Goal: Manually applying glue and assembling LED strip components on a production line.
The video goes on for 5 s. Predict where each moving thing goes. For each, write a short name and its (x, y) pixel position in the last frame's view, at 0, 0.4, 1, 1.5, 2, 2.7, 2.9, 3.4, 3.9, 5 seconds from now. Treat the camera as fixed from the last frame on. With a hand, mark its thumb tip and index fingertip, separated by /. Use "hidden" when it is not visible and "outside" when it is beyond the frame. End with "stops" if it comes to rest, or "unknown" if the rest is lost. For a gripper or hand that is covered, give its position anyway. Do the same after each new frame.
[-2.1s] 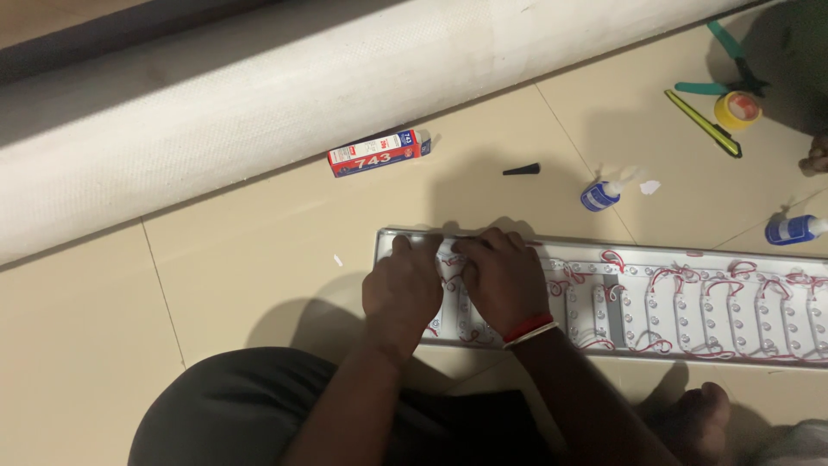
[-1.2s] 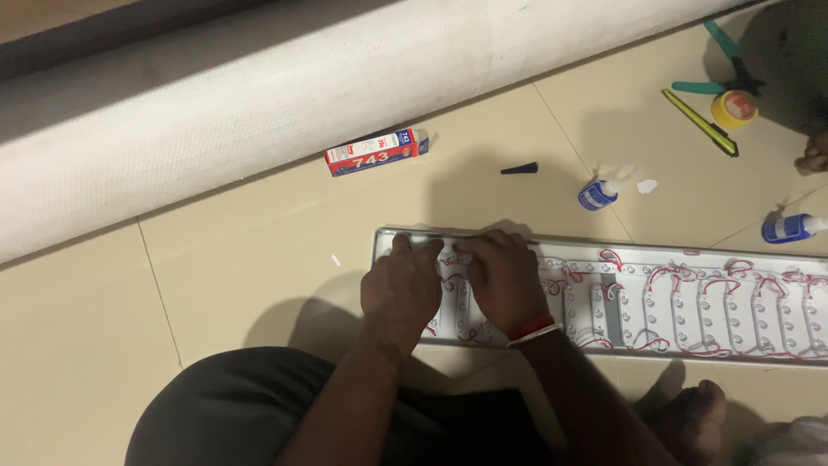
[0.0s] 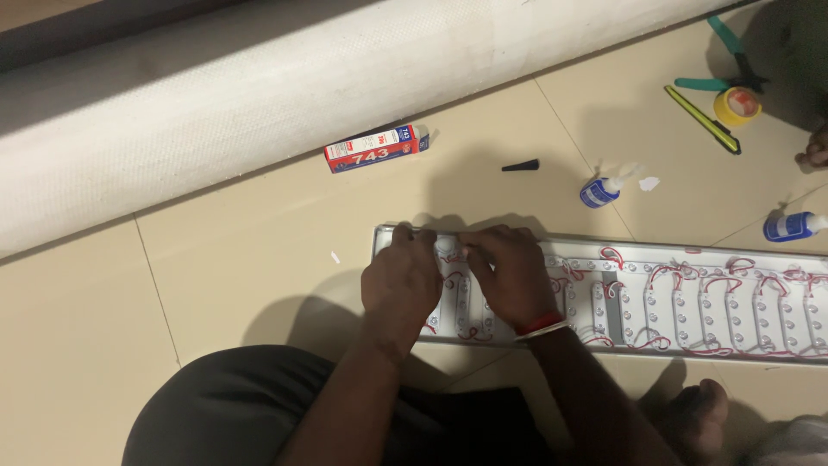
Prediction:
left hand: (427, 262)/(425, 246) (429, 257)/(431, 245) (421, 248)/(423, 230) (437, 248)/(427, 244) (433, 246)/(439, 237) (442, 256)/(442, 255) (441, 242)/(437, 238) (434, 243)/(424, 222) (432, 240)/(428, 223) (432, 240)/(443, 231)
right hand: (466, 252)/(462, 239) (462, 253)/(464, 245) (453, 269)/(450, 258) (452, 268)/(454, 256) (466, 263)/(465, 252) (456, 249)/(463, 245) (458, 247)/(463, 241) (473, 249)/(460, 229) (462, 255)/(455, 244) (459, 251)/(462, 245)

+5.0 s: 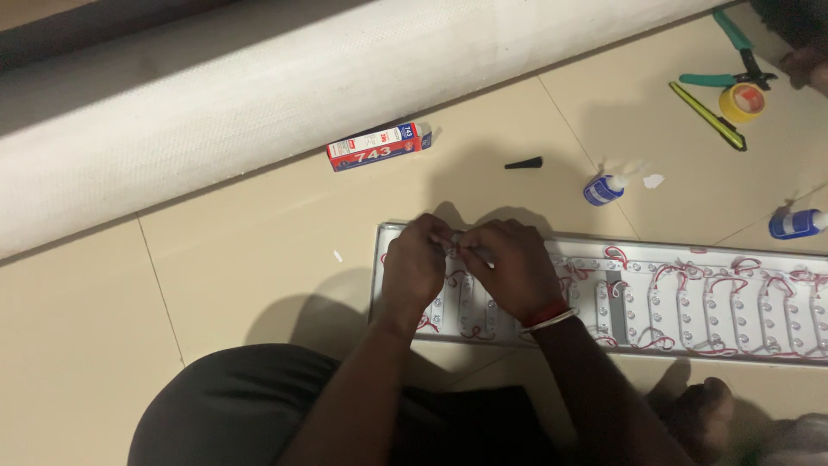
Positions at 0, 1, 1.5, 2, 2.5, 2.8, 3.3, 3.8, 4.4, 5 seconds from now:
left hand: (435, 241)/(445, 232) (431, 241)/(445, 224) (450, 255)/(443, 246) (435, 244)/(445, 245) (424, 244)/(433, 237) (434, 259)/(433, 237) (452, 239)/(451, 245) (447, 245)/(453, 249) (436, 245)/(444, 245) (451, 242)/(441, 248)

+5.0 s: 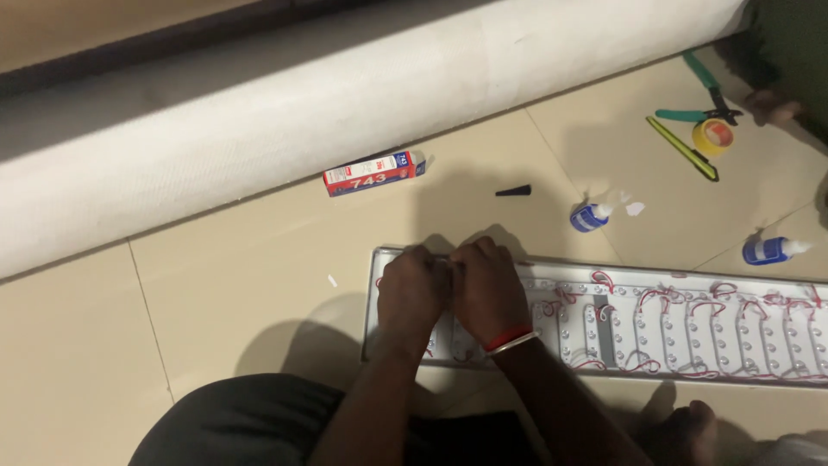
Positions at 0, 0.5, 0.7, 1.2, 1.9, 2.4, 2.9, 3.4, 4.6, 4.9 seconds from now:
white LED strip module: (444, 261) (444, 267) (445, 269) (445, 275) (446, 277) (453, 279) hidden hidden hidden hidden
left hand: (441, 260)/(432, 267) (441, 263)/(424, 262) (441, 266)/(433, 261) (426, 273)/(430, 270) (431, 291)/(425, 283) (431, 280)/(426, 281) (440, 283)/(429, 279) (433, 285)/(428, 276) (434, 279)/(433, 264) (431, 281)/(433, 266)
right hand: (454, 269)/(455, 264) (455, 269)/(454, 265) (456, 270)/(454, 264) (456, 269)/(453, 260) (455, 281)/(453, 269) (467, 264)/(464, 254) (457, 283)/(455, 270) stops

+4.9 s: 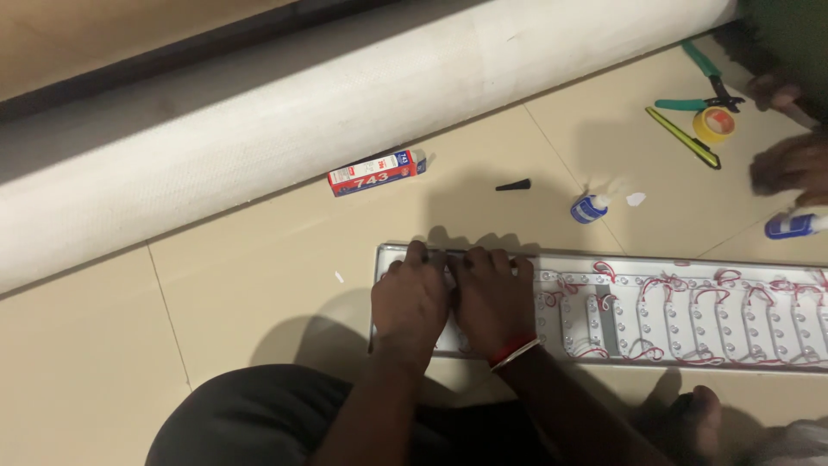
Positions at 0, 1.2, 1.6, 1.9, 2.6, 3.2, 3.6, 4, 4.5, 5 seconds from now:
blue and white glue bottle: (590, 207) (590, 207) (590, 207) (590, 207) (590, 207) (590, 207) (613, 194) (729, 297) (717, 354) (677, 361)
thin white backing paper strip: hidden hidden (393, 243) (379, 250) (365, 227) (353, 208) stops
left hand: (436, 279)/(438, 264) (442, 275)/(441, 257) (406, 235)/(407, 219) (401, 258)/(395, 231) (429, 256)/(431, 202) (455, 239)/(459, 207) (456, 257)/(463, 235) (506, 306)/(517, 291) (570, 356)/(561, 355) (574, 351)/(569, 347)
right hand: (460, 285)/(457, 265) (497, 243)/(487, 235) (505, 233)/(507, 226) (572, 228)/(582, 223) (718, 279)/(733, 296) (597, 228)/(619, 197) (609, 206)/(630, 214) (749, 317)/(766, 326) (719, 373)/(731, 351) (676, 378)/(687, 351)

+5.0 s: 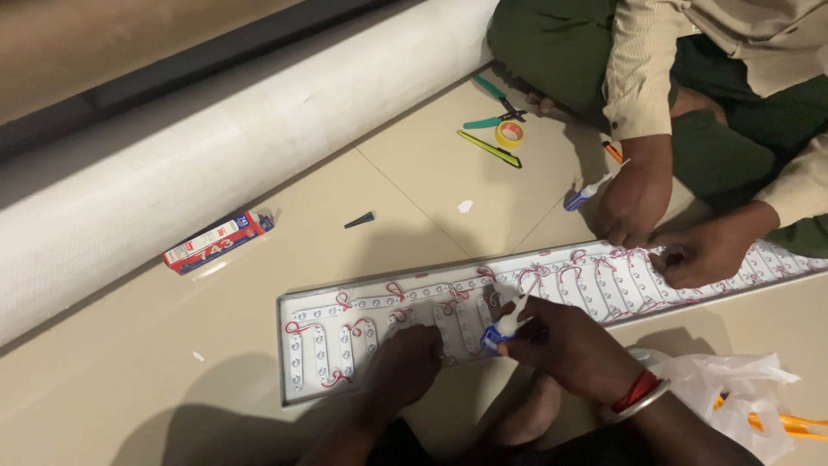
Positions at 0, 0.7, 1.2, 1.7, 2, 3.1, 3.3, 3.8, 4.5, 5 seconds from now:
blue and white glue bottle: (499, 334) (457, 405) (447, 412) (451, 406) stops
white LED strip module: (448, 331) (441, 337) (441, 346) (444, 352) (431, 344) (439, 344) (438, 333) (436, 333) (438, 336) (443, 333)
left hand: (438, 353)/(434, 351) (433, 352)/(435, 351) (435, 358)/(437, 353) (428, 352)/(436, 355) (420, 341)/(423, 341) (427, 353)/(431, 354) (431, 347)/(434, 351) (427, 348)/(431, 351) (429, 347)/(431, 351) (448, 361)/(431, 349)
right hand: (501, 349)/(508, 325) (466, 414)/(451, 395) (459, 434)/(436, 395) (462, 362)/(458, 343) (444, 363)/(445, 356) (462, 347)/(448, 336) (462, 346)/(444, 348) (456, 348)/(446, 349) (454, 356)/(445, 348) (451, 331)/(462, 324)

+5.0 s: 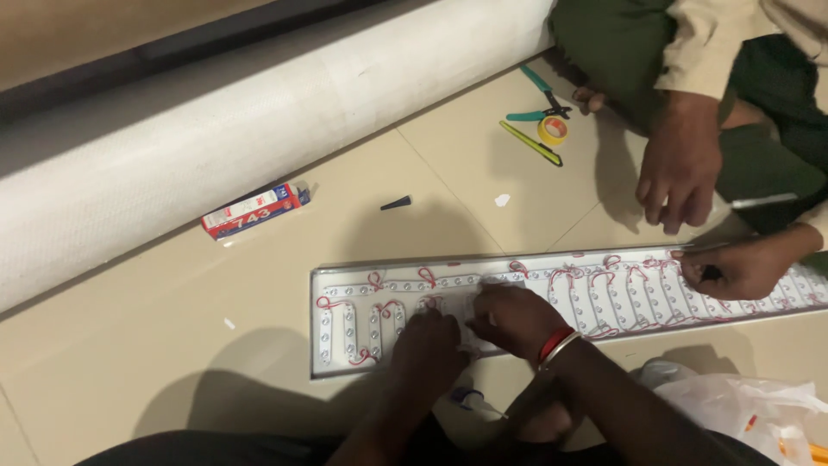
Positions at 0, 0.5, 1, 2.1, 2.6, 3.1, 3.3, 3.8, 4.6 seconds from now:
left hand: (469, 356)/(453, 343) (458, 349)/(461, 343) (454, 331)/(450, 335) (448, 336)/(449, 339) (453, 336)/(452, 333) (447, 344)/(453, 332) (445, 353)/(447, 351) (450, 370)/(455, 347) (457, 364)/(454, 347)
right hand: (475, 326)/(486, 320) (496, 333)/(491, 331) (480, 341)/(474, 338) (478, 341)/(467, 339) (472, 340)/(469, 336) (465, 335)/(471, 326) (465, 332)/(471, 326) (474, 324)/(480, 323) (480, 406)/(463, 390)

